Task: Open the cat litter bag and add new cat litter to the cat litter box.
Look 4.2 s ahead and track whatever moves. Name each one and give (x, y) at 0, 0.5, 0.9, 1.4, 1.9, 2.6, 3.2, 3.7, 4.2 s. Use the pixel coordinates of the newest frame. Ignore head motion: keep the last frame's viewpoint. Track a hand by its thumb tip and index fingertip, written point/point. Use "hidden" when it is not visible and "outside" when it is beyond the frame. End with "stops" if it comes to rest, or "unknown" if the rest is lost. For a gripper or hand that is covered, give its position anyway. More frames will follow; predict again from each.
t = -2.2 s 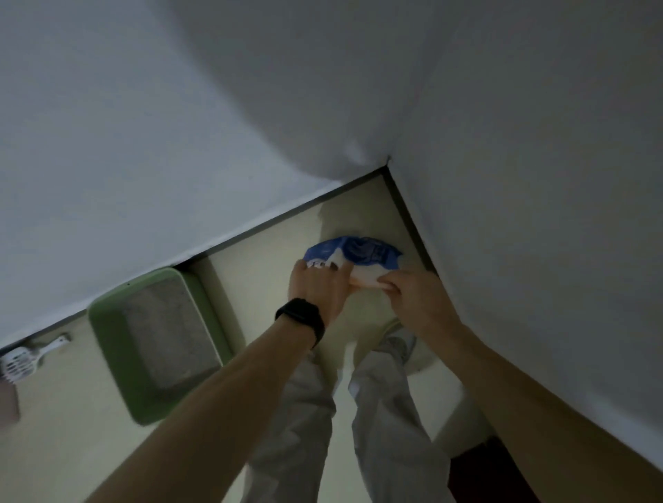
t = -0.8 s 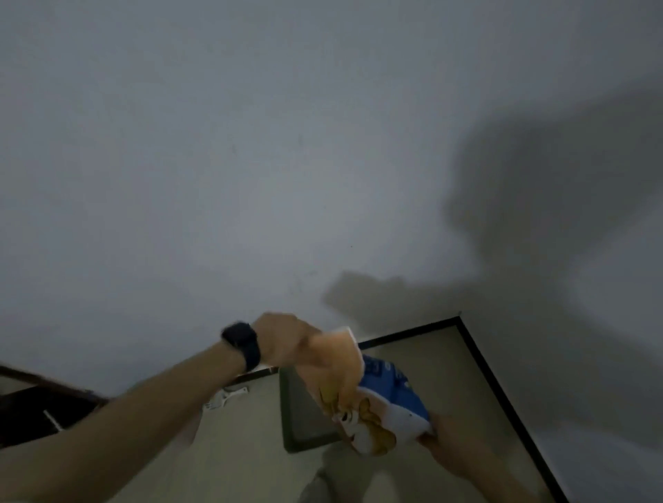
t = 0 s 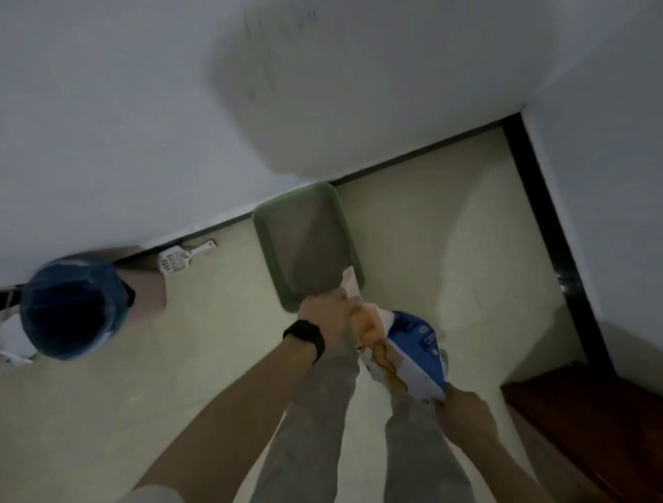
blue, white and orange cat litter bag: (396, 345) (373, 325) (364, 328) (352, 297) (385, 317) (356, 326) (347, 308) (374, 310) (388, 308)
left hand: (357, 318)/(359, 304) (308, 277)/(307, 277) (293, 295)/(295, 298) (284, 270)/(283, 277) (323, 282)/(324, 288) (293, 304)/(291, 314) (287, 288)/(298, 277) (347, 293)/(353, 285) (406, 330)/(397, 333)
right hand: (435, 394)/(441, 397) (399, 366)/(406, 359) (391, 362)/(399, 359) (380, 330)/(385, 332) (411, 354)/(418, 358) (392, 353)/(399, 351) (382, 339)/(386, 340) (420, 352)/(421, 351) (420, 361)/(442, 313)

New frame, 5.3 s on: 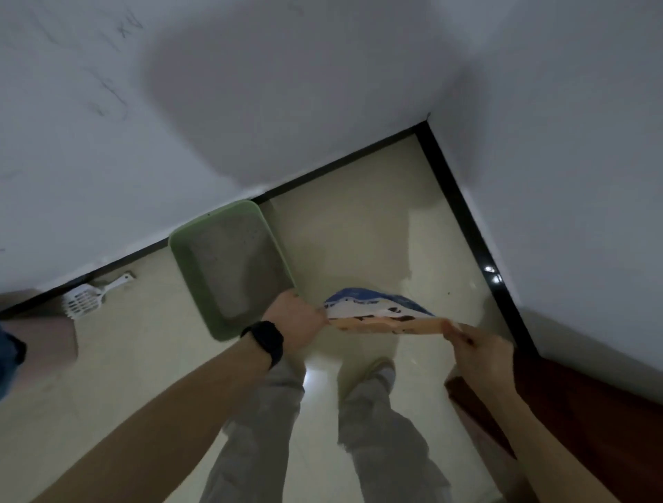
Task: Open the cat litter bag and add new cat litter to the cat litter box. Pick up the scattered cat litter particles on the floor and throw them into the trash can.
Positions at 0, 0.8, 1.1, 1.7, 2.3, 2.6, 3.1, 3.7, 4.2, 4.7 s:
blue, white and orange cat litter bag: (377, 312) (397, 214) (404, 171) (401, 149) (401, 149) (401, 149) (401, 149) (401, 149) hidden hidden
left hand: (314, 313)/(315, 314) (387, 184)/(380, 192) (392, 140)/(387, 145) (384, 224)/(371, 207) outside outside outside (57, 414)/(69, 387) (141, 361)/(136, 340) (158, 338)/(150, 319)
right hand: (447, 322)/(445, 344) (489, 169)/(485, 177) (491, 115)/(489, 124) (430, 209)/(418, 197) outside outside outside (116, 411)/(141, 389) (176, 361)/(193, 342) (181, 294)/(191, 277)

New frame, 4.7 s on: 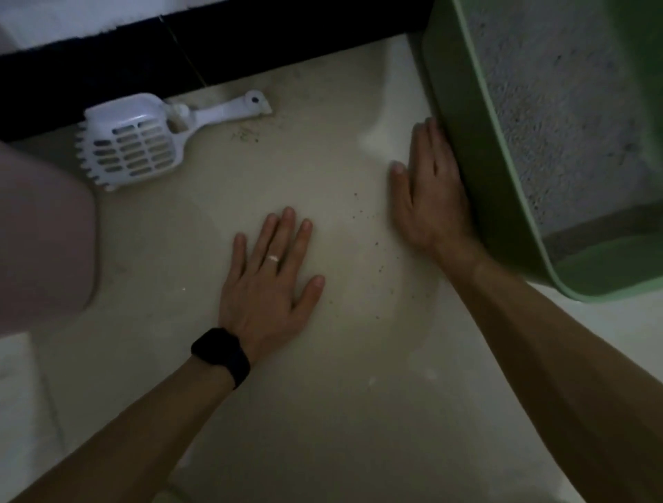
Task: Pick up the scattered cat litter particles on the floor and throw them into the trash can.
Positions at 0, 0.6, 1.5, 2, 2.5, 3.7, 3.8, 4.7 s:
small bunch of cat litter granules: (371, 244) (360, 254) (344, 269) (377, 278) (367, 286) (374, 291) (373, 292) (361, 294)
left hand: (316, 277)/(302, 223) (323, 230)/(321, 182) (311, 252)/(303, 202) (358, 269)/(345, 219) (321, 262)/(300, 211) (353, 317)/(365, 273) (339, 307)/(349, 257) (337, 303)/(341, 244)
right hand: (398, 165)/(427, 126) (384, 204)/(389, 164) (354, 243)/(355, 198) (407, 242)/(419, 200) (406, 249)/(422, 206) (374, 333)/(392, 288) (360, 335)/(373, 289) (385, 307)/(395, 250)

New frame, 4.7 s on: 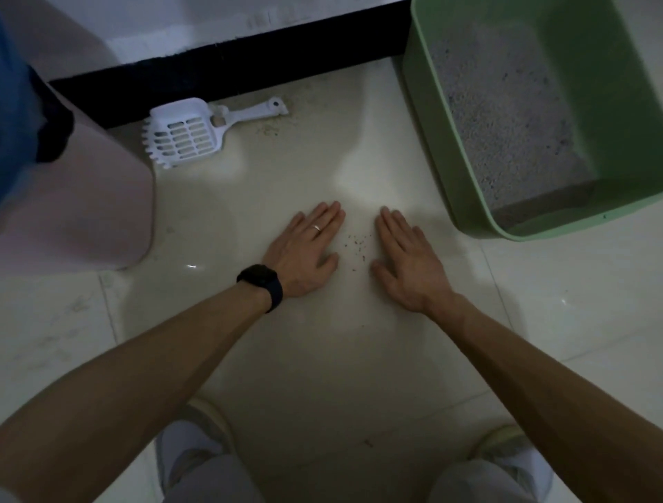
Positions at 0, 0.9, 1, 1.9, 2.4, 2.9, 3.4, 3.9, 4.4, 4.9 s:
small bunch of cat litter granules: (356, 249) (353, 267) (353, 266) (356, 259) (360, 265) (358, 264) hidden hidden hidden hidden
left hand: (338, 255)/(340, 210) (335, 274)/(348, 238) (334, 281)/(348, 248) (347, 269)/(342, 247) (359, 264)/(357, 262) (351, 258)/(344, 256) (319, 169)/(310, 173) outside outside outside
right hand: (375, 260)/(382, 216) (363, 282)/(361, 240) (365, 292)/(361, 251) (362, 268)/(367, 248) (363, 261)/(365, 254) (363, 258)/(371, 260) (341, 173)/(345, 192) outside outside outside

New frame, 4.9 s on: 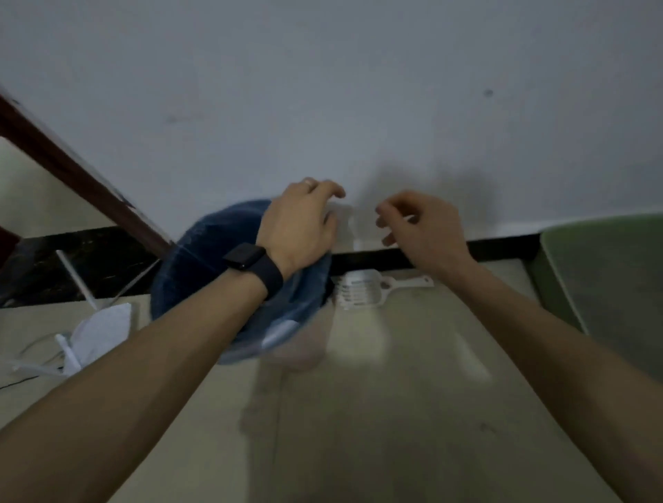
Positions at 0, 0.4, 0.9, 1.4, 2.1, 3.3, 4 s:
left hand: (332, 210)/(339, 191) (462, 411)/(454, 387) (486, 432)/(481, 424) (490, 427)/(482, 427) (459, 378)/(449, 377) (269, 255)/(271, 218) (465, 430)/(461, 412)
right hand: (382, 204)/(380, 215) (519, 442)/(525, 427) (502, 436)/(501, 427) (498, 432)/(497, 426) (492, 372)/(493, 379) (292, 239)/(281, 225) (519, 454)/(518, 434)

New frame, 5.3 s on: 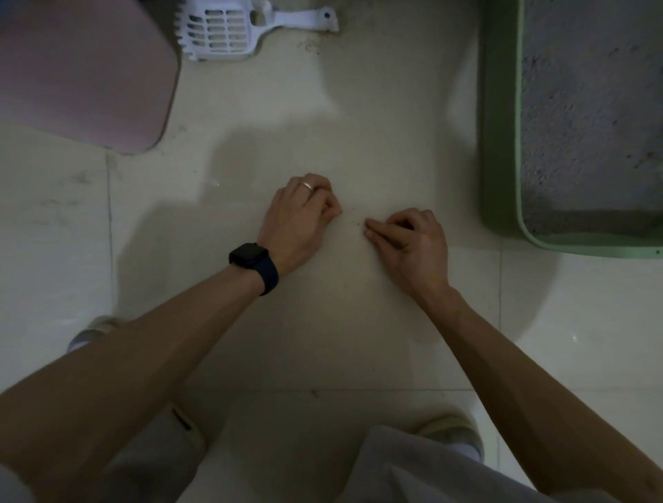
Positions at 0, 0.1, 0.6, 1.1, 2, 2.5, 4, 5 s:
left hand: (332, 206)/(327, 208) (311, 202)/(307, 205) (281, 197)/(279, 201) (234, 95)/(231, 98) outside outside (338, 230)/(346, 217) (354, 221)/(351, 220)
right hand: (371, 226)/(370, 218) (369, 225)/(370, 217) (367, 220)/(376, 222) (344, 132)/(361, 160) outside outside (373, 242)/(380, 219) (365, 221)/(366, 216)

